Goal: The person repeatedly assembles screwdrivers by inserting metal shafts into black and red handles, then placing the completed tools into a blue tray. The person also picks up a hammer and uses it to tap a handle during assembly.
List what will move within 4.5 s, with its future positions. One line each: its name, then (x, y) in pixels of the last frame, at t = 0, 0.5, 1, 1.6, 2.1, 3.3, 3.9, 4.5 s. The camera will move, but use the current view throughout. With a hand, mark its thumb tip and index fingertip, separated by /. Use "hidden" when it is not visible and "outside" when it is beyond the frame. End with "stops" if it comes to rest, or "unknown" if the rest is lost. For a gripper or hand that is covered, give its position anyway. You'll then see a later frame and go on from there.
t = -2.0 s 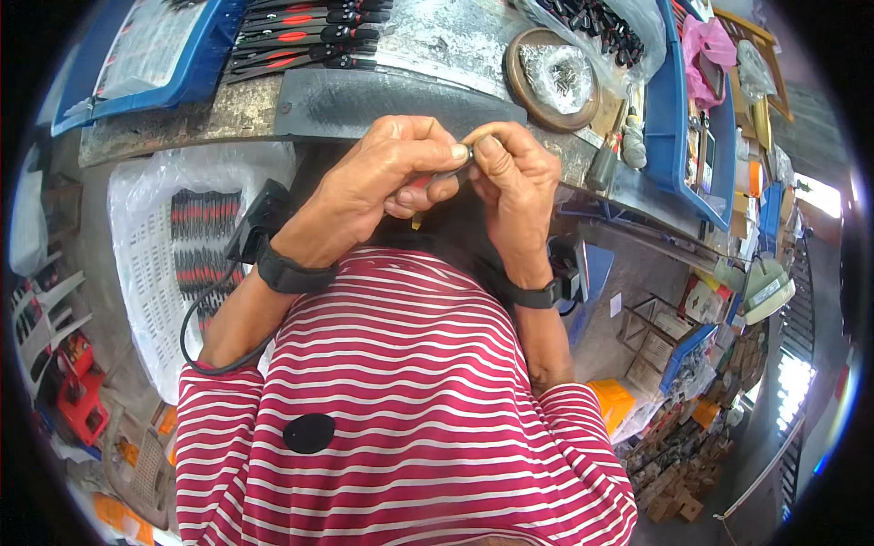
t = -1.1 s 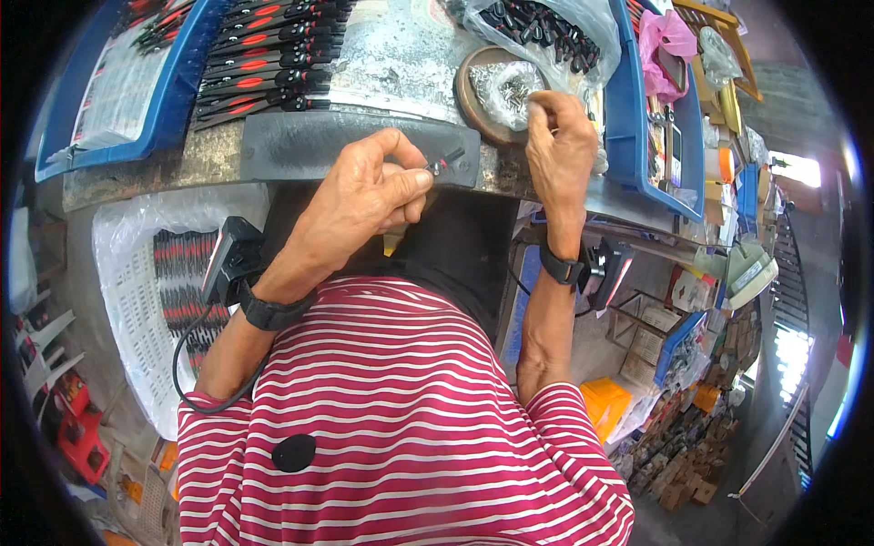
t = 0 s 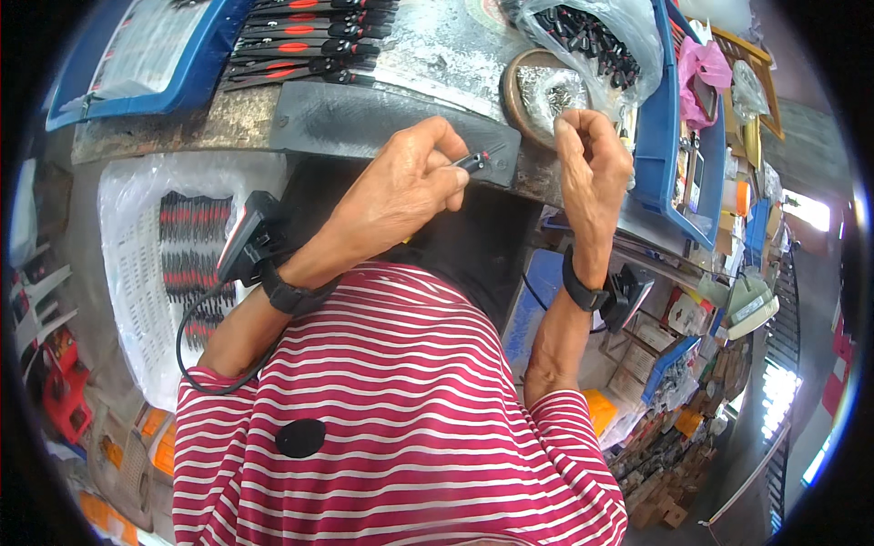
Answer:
right hand: (562, 125)/(560, 124) (491, 171)/(495, 170) (485, 175)/(492, 173) (493, 163)/(492, 171) (502, 159)/(486, 160) (497, 160)/(484, 160) (495, 158)/(483, 161) (505, 147)/(487, 153)

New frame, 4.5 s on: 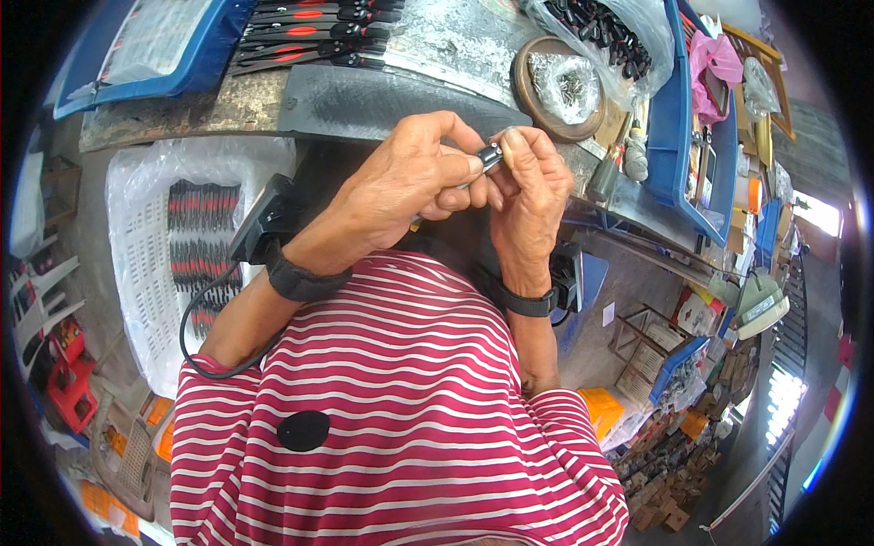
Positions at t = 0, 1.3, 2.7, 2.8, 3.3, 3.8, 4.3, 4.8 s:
black and red tool with black end cap: (483, 160) (479, 148) (478, 148) (479, 151) (453, 138) (415, 114) (375, 0) outside
left hand: (487, 158)/(484, 155) (467, 156)/(469, 157) (468, 157)/(469, 155) (470, 159)/(471, 157) (440, 146)/(441, 143) (408, 132)/(421, 103) (262, 20)/outside (163, 18)/outside
right hand: (517, 131)/(498, 137) (492, 139)/(484, 138) (499, 138)/(488, 128) (500, 141)/(489, 132) (482, 152)/(472, 119) (446, 134)/(429, 104) (469, 7)/outside outside

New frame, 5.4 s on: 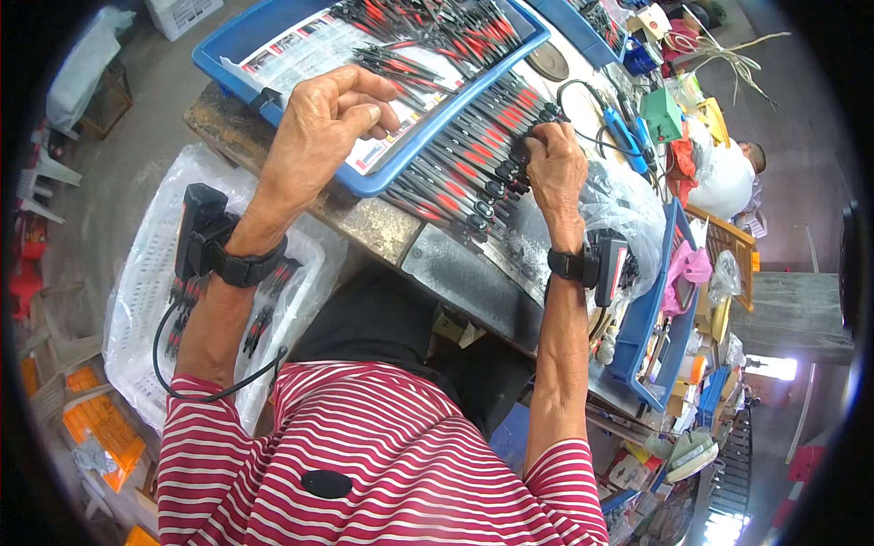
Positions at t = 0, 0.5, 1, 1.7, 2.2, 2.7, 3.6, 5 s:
black and red handle piece: hidden hidden (435, 81) (405, 69) (404, 73) (413, 52) (470, 217) (541, 360)
flat black and red handle piece: hidden hidden hidden hidden hidden hidden (642, 330) (554, 364)
left hand: (376, 108)/(395, 96) (391, 89)/(405, 84) (402, 71)/(414, 68) (368, 93)/(383, 82) (367, 92)/(388, 86) (401, 61)/(406, 50) (482, 218)/(475, 179) (551, 359)/(544, 341)
right hand: (533, 138)/(538, 134) (542, 145)/(549, 138) (531, 206)/(538, 203) (597, 333)/(602, 329) (667, 365)/(666, 361) (646, 340)/(645, 338) (643, 337)/(647, 336) (549, 361)/(558, 355)

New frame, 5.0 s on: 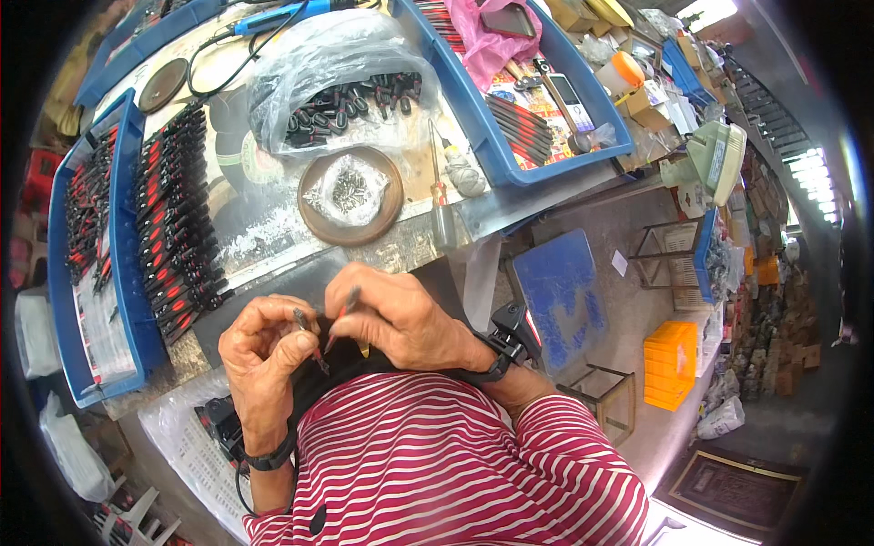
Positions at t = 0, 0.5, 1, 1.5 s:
black and red handle piece: (311, 341) (330, 331) (329, 336) (327, 327)
flat black and red handle piece: (341, 319) (347, 318) (346, 340) (342, 327)
left hand: (313, 334)/(302, 318) (322, 304)/(316, 293) (314, 291)/(312, 288) (313, 292)/(313, 290)
right hand: (331, 325)/(334, 308) (342, 320)/(330, 267) (330, 317)/(319, 258) (327, 310)/(316, 256)

